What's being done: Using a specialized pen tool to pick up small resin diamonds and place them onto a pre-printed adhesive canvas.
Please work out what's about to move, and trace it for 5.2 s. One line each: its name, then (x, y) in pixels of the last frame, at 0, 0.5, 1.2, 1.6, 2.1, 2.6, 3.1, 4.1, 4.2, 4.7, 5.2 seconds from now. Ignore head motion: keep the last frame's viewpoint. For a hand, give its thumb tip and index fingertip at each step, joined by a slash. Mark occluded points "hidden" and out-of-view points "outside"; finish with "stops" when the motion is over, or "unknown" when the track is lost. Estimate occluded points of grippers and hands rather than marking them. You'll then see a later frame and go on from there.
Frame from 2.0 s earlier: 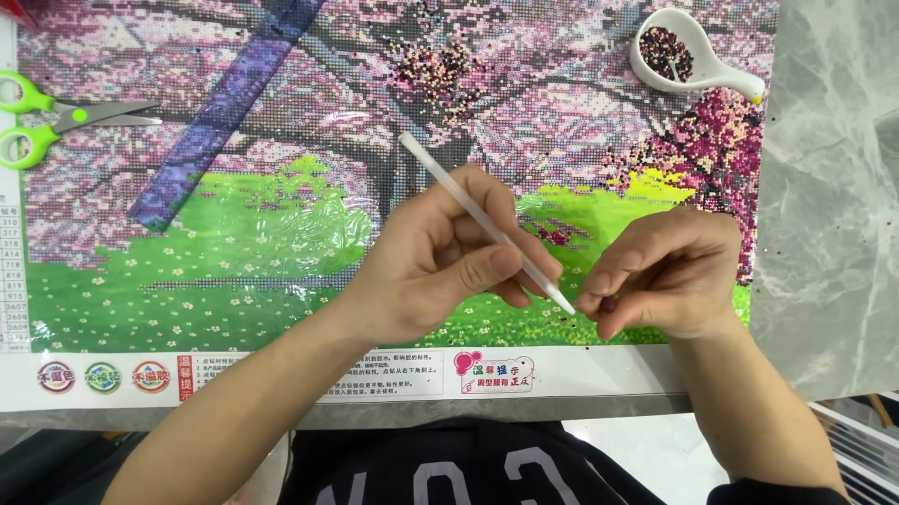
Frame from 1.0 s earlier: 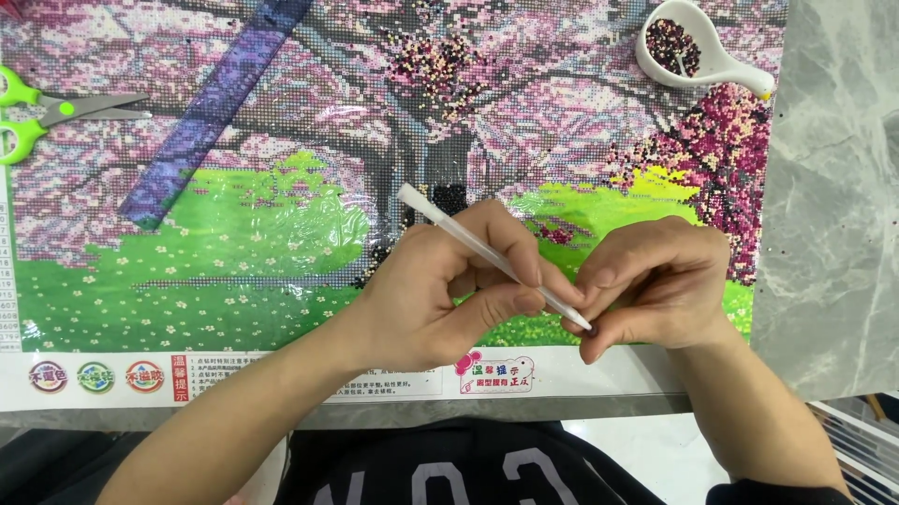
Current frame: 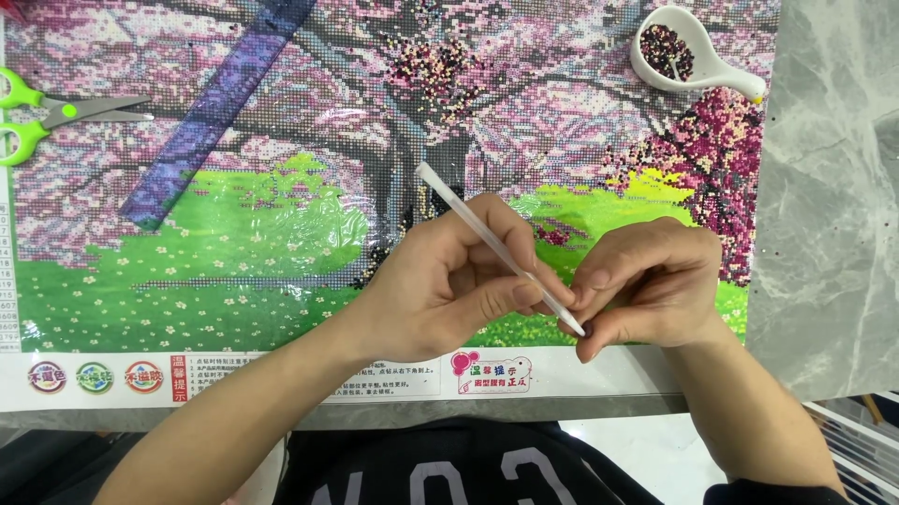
white translucent diamond pen: (501, 250) (498, 243) (502, 250) (496, 249) (406, 299) (398, 356) (416, 356) (338, 313) (330, 311) (386, 337) (381, 334)
left hand: (535, 293)/(528, 271) (535, 289)/(525, 264) (534, 292)/(526, 269) (538, 295)/(527, 266) (470, 325)/(484, 312) (436, 357)/(437, 343) (444, 356)/(440, 348) (387, 330)/(383, 319) (378, 327)/(374, 315) (441, 324)/(425, 316) (436, 314)/(424, 310)
right hand: (585, 360)/(590, 285) (588, 356)/(592, 279) (583, 349)/(587, 279) (584, 353)/(592, 280) (580, 327)/(594, 272) (536, 341)/(529, 333) (518, 332)/(505, 319) (457, 348)/(491, 337) (511, 302)/(465, 304) (519, 301)/(494, 280) (526, 298)/(494, 275)

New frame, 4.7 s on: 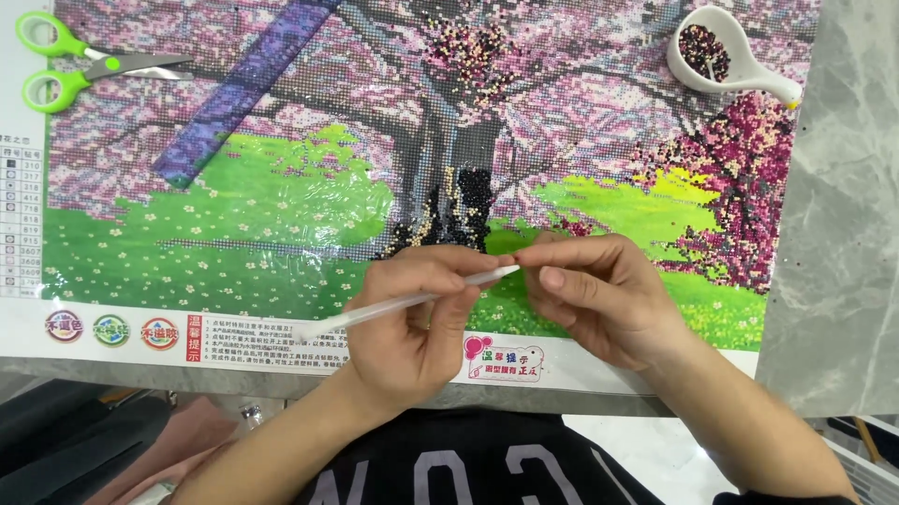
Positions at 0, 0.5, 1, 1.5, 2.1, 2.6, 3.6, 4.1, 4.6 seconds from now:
white translucent diamond pen: (414, 299) (408, 296) (408, 288) (403, 236) (410, 240) (403, 253) (382, 260) (431, 276) (466, 306)
left hand: (469, 291)/(455, 281) (464, 281)/(453, 276) (467, 278)/(454, 269) (464, 249)/(452, 239) (474, 256)/(459, 245) (466, 268)/(451, 258) (435, 270)/(428, 265) (482, 300)/(472, 283) (523, 332)/(505, 307)
right hand: (543, 280)/(519, 259) (551, 278)/(520, 253) (550, 281)/(517, 255) (549, 284)/(513, 258) (543, 290)/(510, 267) (561, 273)/(538, 241) (565, 318)/(569, 267) (612, 338)/(589, 287) (634, 336)/(595, 335)

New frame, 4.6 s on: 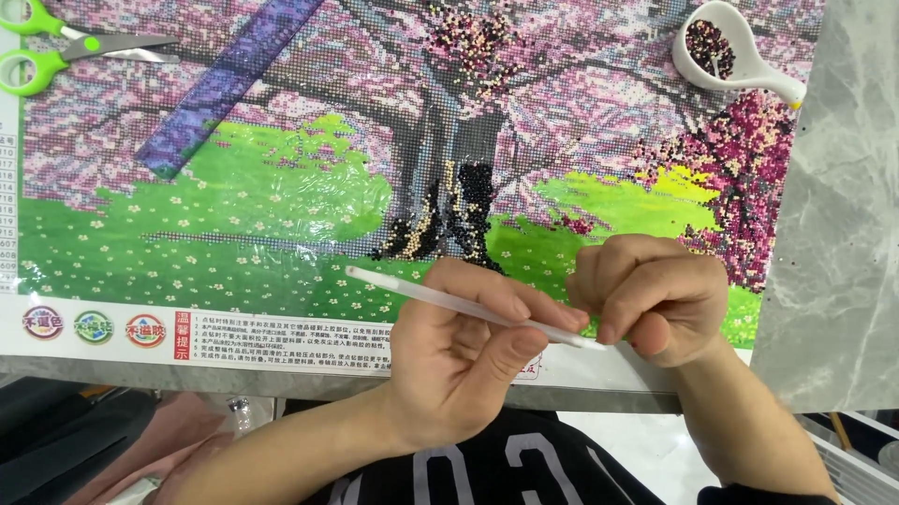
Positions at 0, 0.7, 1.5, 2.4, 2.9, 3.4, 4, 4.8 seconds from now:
white translucent diamond pen: (475, 309) (424, 290) (409, 290) (500, 288) (568, 286) (476, 218) (447, 222) (446, 235)
left hand: (533, 336)/(515, 310) (480, 300)/(470, 290) (465, 302)/(453, 290) (525, 288)/(525, 283) (528, 302)/(551, 285) (517, 257)/(511, 247) (492, 253)/(487, 243) (497, 271)/(498, 262)
right hand: (646, 341)/(602, 337) (540, 294)/(557, 270) (539, 327)/(528, 287) (544, 332)/(538, 294) (551, 351)/(559, 300) (574, 329)/(563, 280) (531, 329)/(528, 291) (614, 346)/(602, 333)

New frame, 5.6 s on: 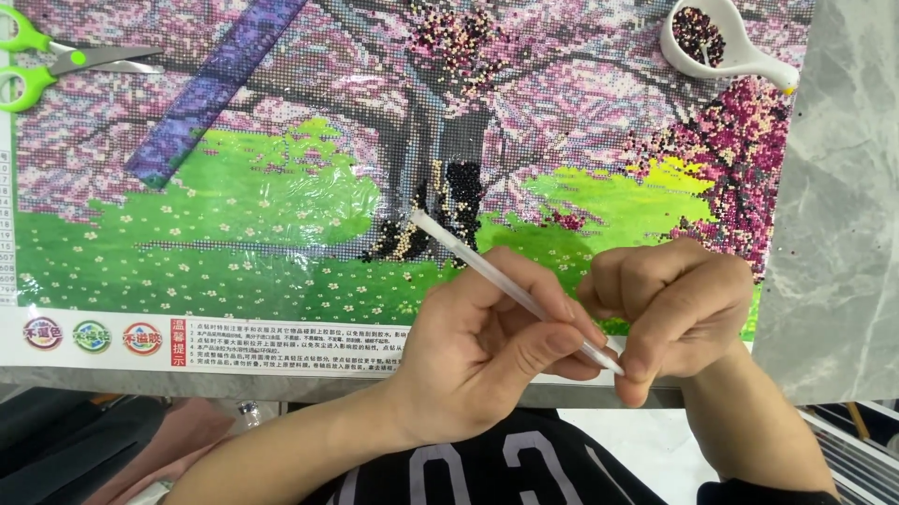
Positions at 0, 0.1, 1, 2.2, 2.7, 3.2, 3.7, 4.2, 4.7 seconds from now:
white translucent diamond pen: (517, 293) (521, 289) (556, 297) (508, 278) (426, 277) (461, 328) (468, 308) (489, 263) (481, 272)
small dark clump of resin diamonds: hidden hidden hidden hidden (590, 281) (596, 315) (595, 318) (603, 330) (606, 333)
left hand: (577, 336)/(566, 315) (579, 336)/(572, 315) (586, 331)/(586, 316) (554, 299)/(540, 284) (504, 286)/(480, 268) (555, 335)/(533, 319) (552, 327)/(545, 309) (537, 284)/(527, 279) (540, 298)/(527, 284)
right hand: (631, 399)/(626, 370) (627, 401)/(624, 370) (646, 411)/(638, 360) (643, 355)/(652, 317) (593, 297)/(617, 228) (597, 354)/(637, 231) (584, 350)/(617, 258) (611, 353)/(613, 328) (601, 367)/(613, 331)

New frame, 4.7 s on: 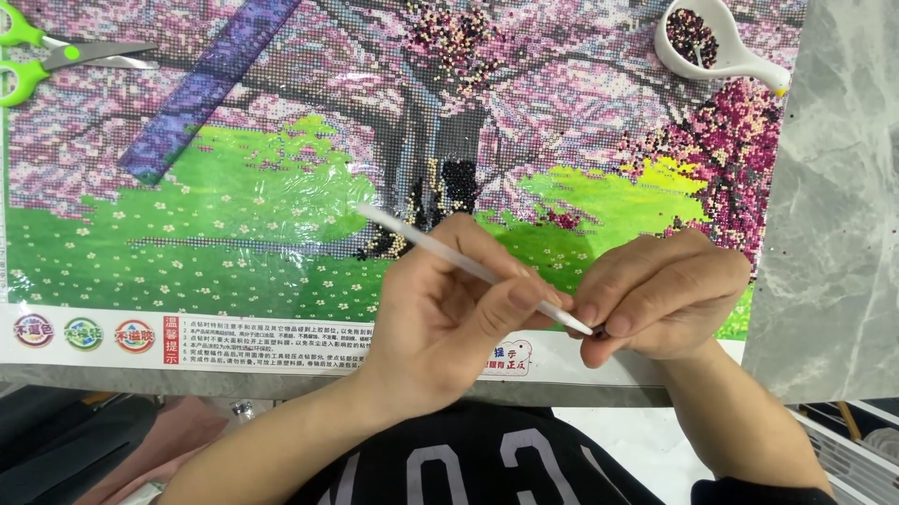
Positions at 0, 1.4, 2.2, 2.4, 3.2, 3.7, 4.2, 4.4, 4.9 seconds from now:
white translucent diamond pen: (476, 269) (490, 264) (478, 261) (481, 260) (500, 253) (547, 251) (550, 255) (546, 250) (485, 213)
small dark clump of resin diamonds: (600, 331) (598, 329) hidden hidden hidden hidden hidden (570, 161) (590, 167)
left hand: (534, 295)/(522, 282) (536, 286)/(526, 280) (539, 281)/(509, 279) (537, 276)/(507, 278) (554, 275)/(539, 267) (572, 261)/(561, 258) (577, 265)/(566, 256) (578, 263)/(568, 255) (544, 236)/(532, 236)
right hand: (594, 365)/(607, 329) (595, 363)/(605, 329) (569, 351)/(589, 319) (565, 350)/(589, 317) (590, 216)/(611, 206) (608, 157)/(578, 149) (594, 164)/(592, 142) (594, 166)/(596, 144) (542, 275)/(588, 222)

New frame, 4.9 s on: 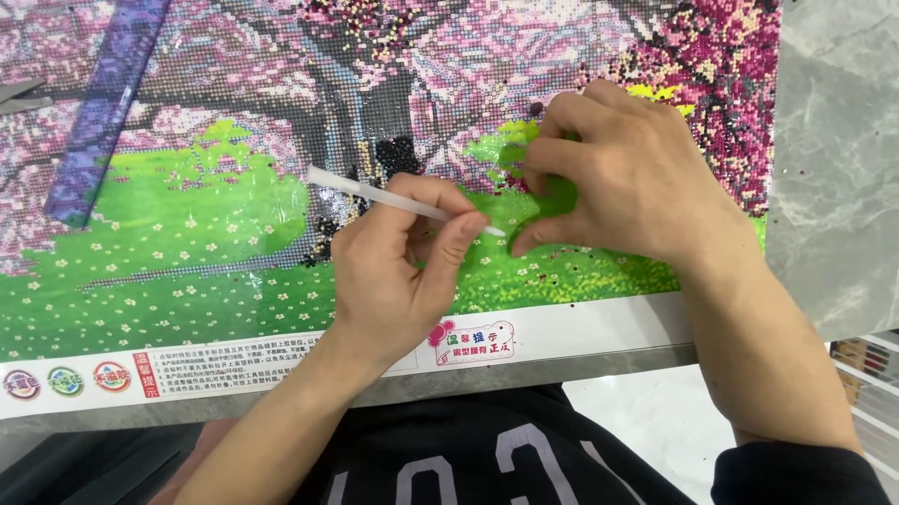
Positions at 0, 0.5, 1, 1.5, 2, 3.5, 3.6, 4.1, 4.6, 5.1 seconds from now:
white translucent diamond pen: (406, 203) (347, 205) (276, 202) (341, 223) (376, 209) (376, 198) (372, 196) (366, 202) (339, 179) (263, 129)
left hand: (477, 218)/(468, 218) (430, 232)/(423, 221) (374, 261)/(380, 236) (418, 277)/(425, 273) (442, 269)/(431, 261) (415, 240)/(431, 236) (414, 238)/(426, 235) (419, 249)/(429, 240) (397, 214)/(412, 204) (321, 143)/(345, 144)
right hand: (508, 251)/(549, 183) (506, 240)/(539, 139) (467, 299)/(483, 270) (474, 314)/(488, 282) (468, 317)/(484, 281) (502, 330)/(509, 252) (499, 325)/(507, 251) (498, 306)/(512, 241) (489, 300)/(504, 236) (486, 263)/(476, 220)

